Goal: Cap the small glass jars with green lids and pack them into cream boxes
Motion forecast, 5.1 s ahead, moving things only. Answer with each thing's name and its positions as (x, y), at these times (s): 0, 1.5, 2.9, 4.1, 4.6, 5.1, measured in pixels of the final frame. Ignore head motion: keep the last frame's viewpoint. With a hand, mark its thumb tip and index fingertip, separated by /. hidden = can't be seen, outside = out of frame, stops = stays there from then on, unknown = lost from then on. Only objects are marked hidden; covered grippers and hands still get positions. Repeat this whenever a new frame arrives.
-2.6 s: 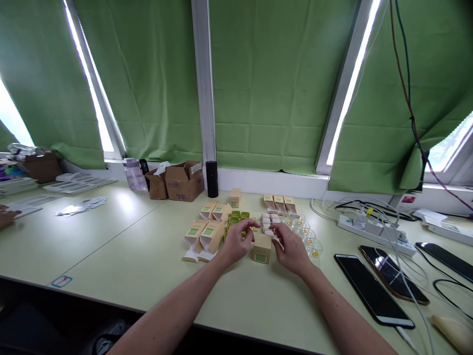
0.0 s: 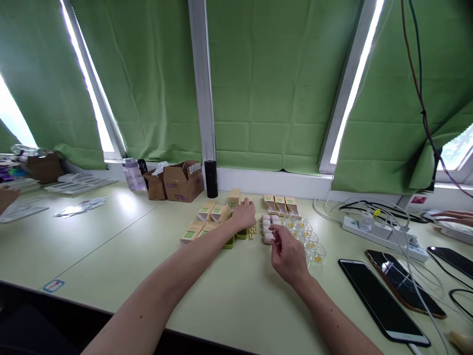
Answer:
green square lid: (229, 244) hidden (228, 242) (265, 233) (263, 236) (262, 235)
left hand: (251, 218)/(253, 208) (260, 207)/(251, 194) (225, 246)/(224, 245) (253, 237)/(257, 226) (254, 241)/(260, 226) (255, 240)/(260, 227)
right hand: (277, 241)/(270, 231) (274, 242)/(267, 234) (262, 257)/(258, 256) (269, 241)/(269, 224) (267, 244)/(268, 227) (267, 244)/(269, 225)

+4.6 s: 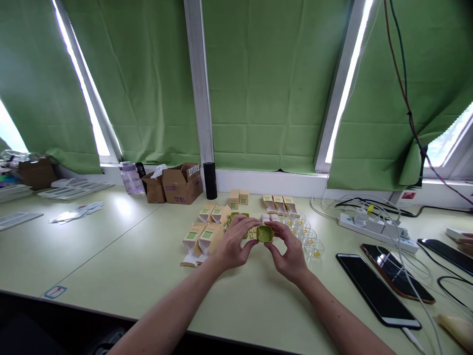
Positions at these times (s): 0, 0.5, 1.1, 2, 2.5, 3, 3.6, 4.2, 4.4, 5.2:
green square lid: (265, 234) (264, 233) (262, 233) (264, 232) (265, 234) (258, 235) (247, 219) (248, 220) (249, 220) (255, 228)
small yellow plastic piece: (251, 236) (251, 236) (251, 236) (251, 236) (251, 236) (251, 236) (251, 236) (253, 236) (256, 235) (270, 228)
left hand: (256, 240)/(261, 224) (257, 238)/(261, 226) (255, 233)/(254, 231) (252, 232)/(256, 227) (254, 237)/(261, 222) (253, 237)/(263, 228) (247, 228)/(243, 213) (248, 229)/(244, 214) (248, 229)/(245, 215) (253, 237)/(253, 221)
right hand: (268, 242)/(268, 225) (268, 241)/(270, 224) (267, 242)/(266, 223) (267, 241)/(268, 228) (267, 240)/(268, 230) (266, 239)/(264, 228) (257, 251)/(251, 242) (257, 250)/(251, 248) (262, 247)/(254, 251) (272, 228)/(269, 231)

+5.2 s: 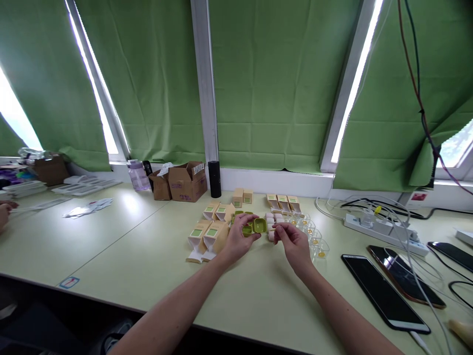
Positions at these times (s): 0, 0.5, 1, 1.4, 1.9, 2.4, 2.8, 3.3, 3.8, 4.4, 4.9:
green square lid: (259, 226) (263, 229) (264, 232) (264, 233) (264, 235) (265, 237) (265, 238) (264, 237) (265, 233) stops
small yellow plastic piece: (274, 227) (277, 226) (274, 231) (268, 232) hidden hidden hidden hidden (267, 234) hidden hidden
left hand: (258, 235)/(258, 219) (262, 239)/(261, 222) (264, 241)/(263, 223) (265, 243)/(265, 225) (266, 245)/(267, 227) (267, 247)/(269, 229) (267, 247)/(270, 229) (265, 246)/(270, 228) (265, 243)/(267, 222) (260, 232)/(261, 234) (262, 233)/(260, 236)
right hand: (277, 226)/(274, 229) (281, 223)/(277, 228) (273, 232)/(275, 228) (274, 234)/(269, 232) (273, 236)/(268, 237) (273, 237)/(269, 241) (272, 237)/(268, 242) (273, 239)/(266, 237) (273, 242)/(266, 223) (273, 238)/(271, 224) (273, 240)/(269, 226)

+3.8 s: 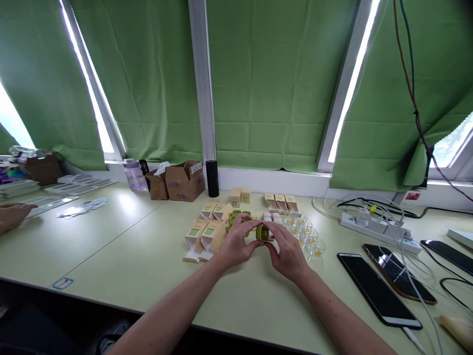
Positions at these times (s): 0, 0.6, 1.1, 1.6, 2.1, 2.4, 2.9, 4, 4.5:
left hand: (262, 242)/(264, 222) (257, 231)/(258, 233) (259, 232)/(257, 236) (259, 232)/(257, 235) (260, 231)/(257, 235) (261, 230)/(257, 235) (260, 230)/(256, 235) (257, 228)/(253, 233) (253, 228)/(254, 219)

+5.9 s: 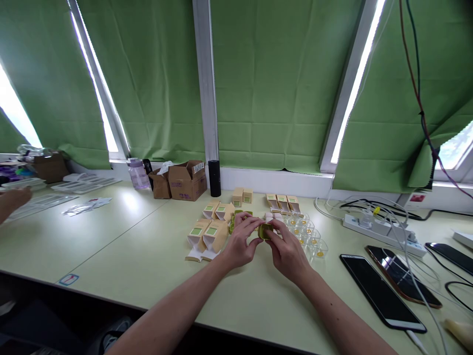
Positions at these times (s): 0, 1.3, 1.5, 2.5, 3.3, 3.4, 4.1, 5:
green square lid: (264, 231) (265, 230) (265, 230) (269, 236) (257, 221) stops
small yellow plastic piece: hidden hidden hidden (268, 235) hidden hidden (257, 223) (258, 224)
small white rounded insert: hidden hidden hidden hidden (272, 236) (272, 236) (271, 235) (274, 227)
left hand: (260, 237)/(266, 222) (261, 237)/(266, 220) (262, 237)/(265, 219) (270, 244)/(271, 227) (261, 230)/(256, 216) (261, 229)/(254, 216) (259, 233)/(254, 215) (261, 233)/(258, 215)
right hand: (272, 240)/(261, 231) (272, 239)/(262, 229) (272, 239)/(262, 230) (276, 225)/(271, 237) (281, 229)/(280, 228) (280, 233)/(277, 229) (276, 238)/(272, 236) (280, 227)/(275, 226)

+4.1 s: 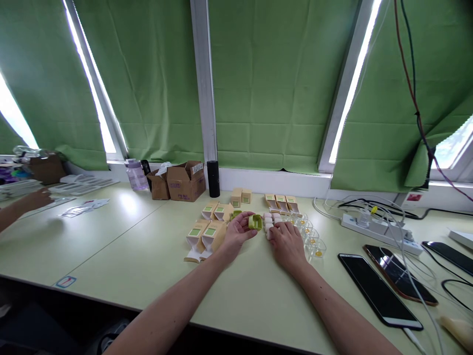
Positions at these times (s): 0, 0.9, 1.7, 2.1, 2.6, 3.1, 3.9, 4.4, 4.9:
green square lid: (255, 222) (257, 223) (258, 224) (257, 225) (259, 228) (261, 231) (263, 234) (264, 228) (259, 234)
left hand: (258, 233)/(253, 215) (260, 234)/(257, 215) (261, 233)/(256, 217) (261, 234)/(256, 218) (259, 238)/(259, 221) (260, 242)/(261, 224) (266, 243)/(261, 228) (268, 236)/(263, 224) (258, 223)/(263, 234)
right hand: (275, 238)/(271, 236) (278, 227)/(274, 226) (273, 229)/(271, 225) (275, 229)/(273, 222) (269, 230)/(267, 227) (268, 232)/(265, 232) (268, 229)/(265, 232) (271, 227)/(267, 236) (267, 239)/(265, 226)

